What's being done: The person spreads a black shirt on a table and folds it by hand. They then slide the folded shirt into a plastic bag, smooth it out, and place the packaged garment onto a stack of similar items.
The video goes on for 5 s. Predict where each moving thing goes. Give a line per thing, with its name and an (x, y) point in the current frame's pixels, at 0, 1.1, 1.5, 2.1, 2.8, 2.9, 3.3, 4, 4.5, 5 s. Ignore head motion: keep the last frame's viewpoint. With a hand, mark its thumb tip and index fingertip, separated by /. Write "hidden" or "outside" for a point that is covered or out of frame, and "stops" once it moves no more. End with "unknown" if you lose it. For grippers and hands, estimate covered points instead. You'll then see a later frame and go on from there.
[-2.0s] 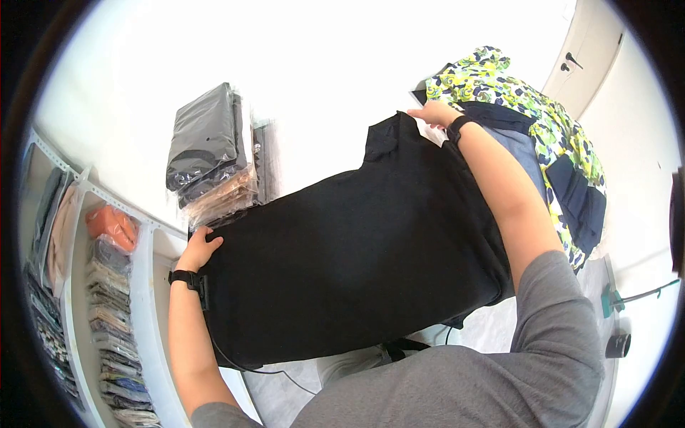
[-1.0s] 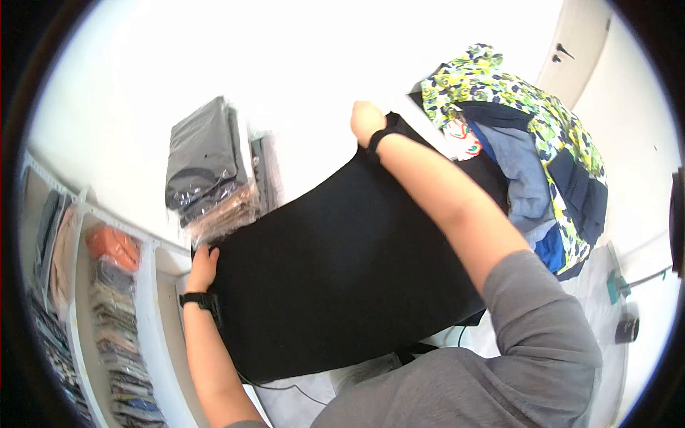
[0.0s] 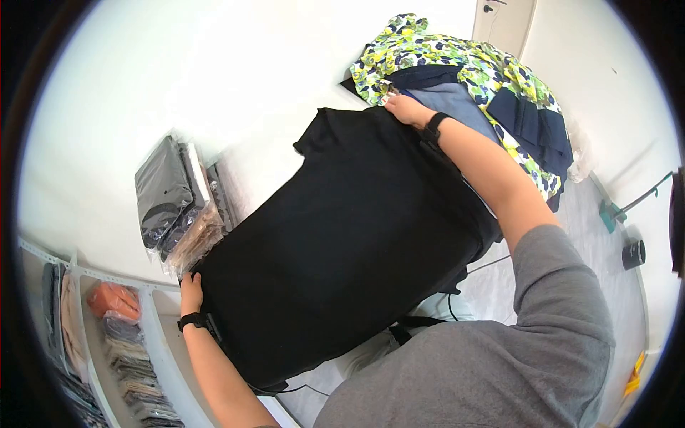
black short-sleeved shirt: (337, 241) (409, 239) (412, 236) (427, 239) (433, 232) (438, 230) (403, 228) (395, 214) (384, 216) (340, 246)
light blue fleece garment: (455, 105) (455, 105) (502, 149) (499, 137) stops
left hand: (197, 273)/(191, 273) (438, 163)/(455, 163) (416, 156)/(425, 152) (417, 143)/(431, 137) (402, 137)/(419, 128) (403, 133)/(417, 125) (370, 124)/(382, 112) (298, 95)/(290, 95) (282, 128)/(281, 123) (207, 281)/(198, 273)
right hand: (381, 108)/(384, 113) (492, 228)/(501, 217) (514, 205)/(518, 195) (537, 215)/(534, 200) (494, 227)/(497, 211) (511, 214)/(514, 202) (500, 196)/(506, 178) (491, 172)/(493, 165) (484, 183)/(484, 166) (480, 185)/(478, 168)

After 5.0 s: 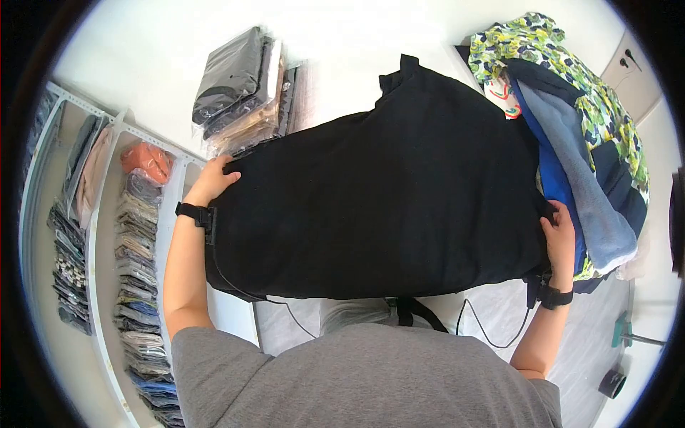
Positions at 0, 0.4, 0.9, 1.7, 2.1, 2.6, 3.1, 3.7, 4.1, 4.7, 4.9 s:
black short-sleeved shirt: (380, 198) (386, 199) (373, 201) (368, 209) (361, 222) (376, 247) (369, 236) (367, 214) (380, 207) (384, 201) (384, 201)
left hand: (238, 173)/(234, 162) (234, 167)/(227, 166) (213, 175)/(207, 174) (306, 300)/(299, 283) (292, 332)/(294, 324) (276, 365)/(281, 367) (231, 348)/(237, 353) (235, 294)/(241, 278) (235, 274)/(228, 257) (239, 267)/(235, 259) (236, 262)/(233, 263)
right hand: (543, 220)/(551, 203) (543, 219)/(552, 203) (545, 220)/(556, 209) (552, 259)/(545, 251) (552, 262)/(545, 253) (563, 280)/(553, 268) (578, 245)/(568, 246) (516, 231)/(519, 219) (539, 137)/(515, 121) (542, 212)/(543, 204) (545, 206)/(548, 208)

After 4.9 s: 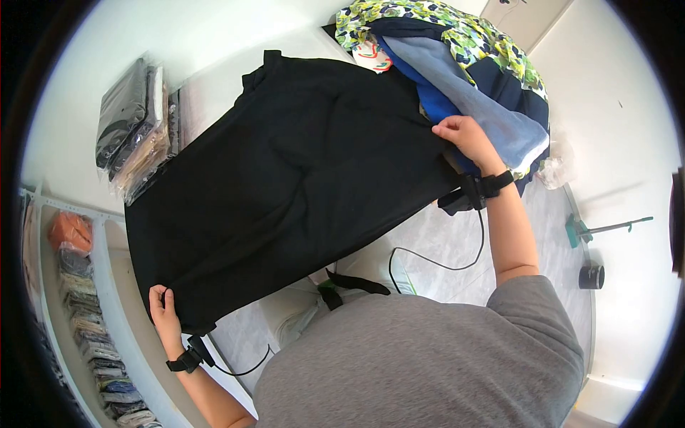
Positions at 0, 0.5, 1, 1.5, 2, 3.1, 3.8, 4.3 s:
black short-sleeved shirt: (284, 184) (279, 190) (261, 203) (257, 198) (248, 206) (274, 193) (261, 202) (254, 204)
left hand: (170, 291)/(167, 294) (171, 292)/(165, 292) (155, 308)/(153, 301) (158, 283)/(157, 297) (146, 304)/(155, 309) (149, 325)/(146, 319) (115, 243)/(110, 235) (128, 218)/(124, 215)
right hand: (435, 130)/(440, 133) (421, 132)/(417, 123) (320, 172)/(315, 165) (321, 158)/(313, 150) (333, 185)/(313, 166) (430, 162)/(427, 156) (316, 70)/(327, 66) (273, 70)/(281, 64)

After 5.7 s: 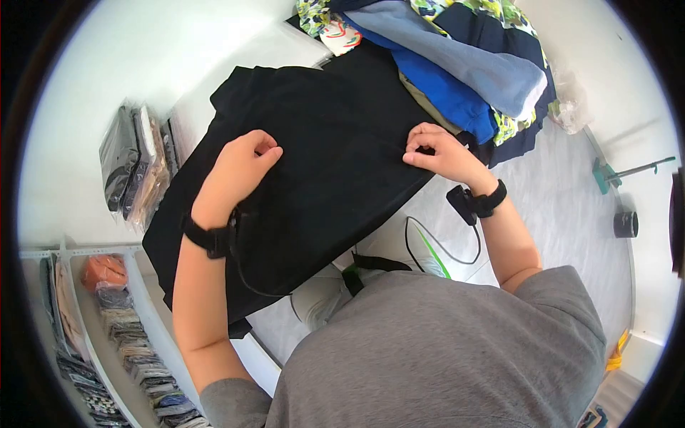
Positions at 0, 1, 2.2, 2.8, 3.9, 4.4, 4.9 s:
black short-sleeved shirt: (289, 187) (276, 192) (275, 191) (292, 184) (273, 193) stops
left hand: (278, 154)/(272, 150) (194, 276)/(190, 264) (172, 243)/(169, 217) (279, 133)/(264, 126) (253, 258)/(262, 245) (248, 216)/(250, 203) (262, 201)/(254, 183)
right hand: (410, 154)/(415, 153) (415, 141)/(417, 143) (364, 134)/(365, 128) (407, 146)/(411, 146) (413, 161)/(410, 148) stops

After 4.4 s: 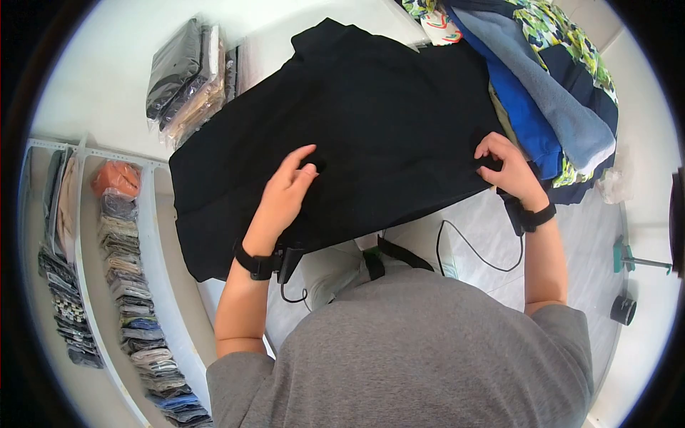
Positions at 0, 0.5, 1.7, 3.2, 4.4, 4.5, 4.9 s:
black short-sleeved shirt: (324, 152) (325, 149) (324, 149) (345, 153) (344, 150) (344, 149) (337, 149)
left hand: (307, 165)/(312, 152) (325, 154)/(320, 134) (313, 152)/(312, 149) (328, 234)/(353, 212) (299, 218)/(310, 210) (293, 215)/(303, 206) (280, 199)/(293, 188)
right hand: (483, 171)/(484, 158) (483, 170)/(484, 158) (483, 171)/(484, 158) (492, 181)/(494, 168) stops

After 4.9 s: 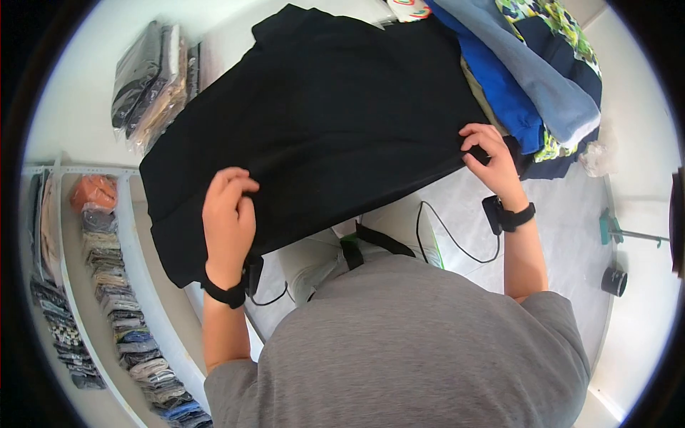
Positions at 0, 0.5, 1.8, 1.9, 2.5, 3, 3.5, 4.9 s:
black short-sleeved shirt: (302, 137) (301, 135) (295, 144) (294, 141) (247, 151) (275, 151) (257, 145) (274, 176)
left hand: (243, 195)/(254, 183) (281, 123)/(272, 128) (281, 213)/(276, 184) (285, 211)/(279, 174) (128, 181)/(124, 169) (154, 170)/(145, 158) (138, 176)/(133, 171) (145, 255)/(141, 236)
right hand: (468, 157)/(470, 149) (468, 158)/(470, 149) (467, 158)/(469, 149) (467, 159)/(468, 149) (353, 12)/(361, 8) (290, 23)/(311, 10) outside (397, 156)/(425, 137)

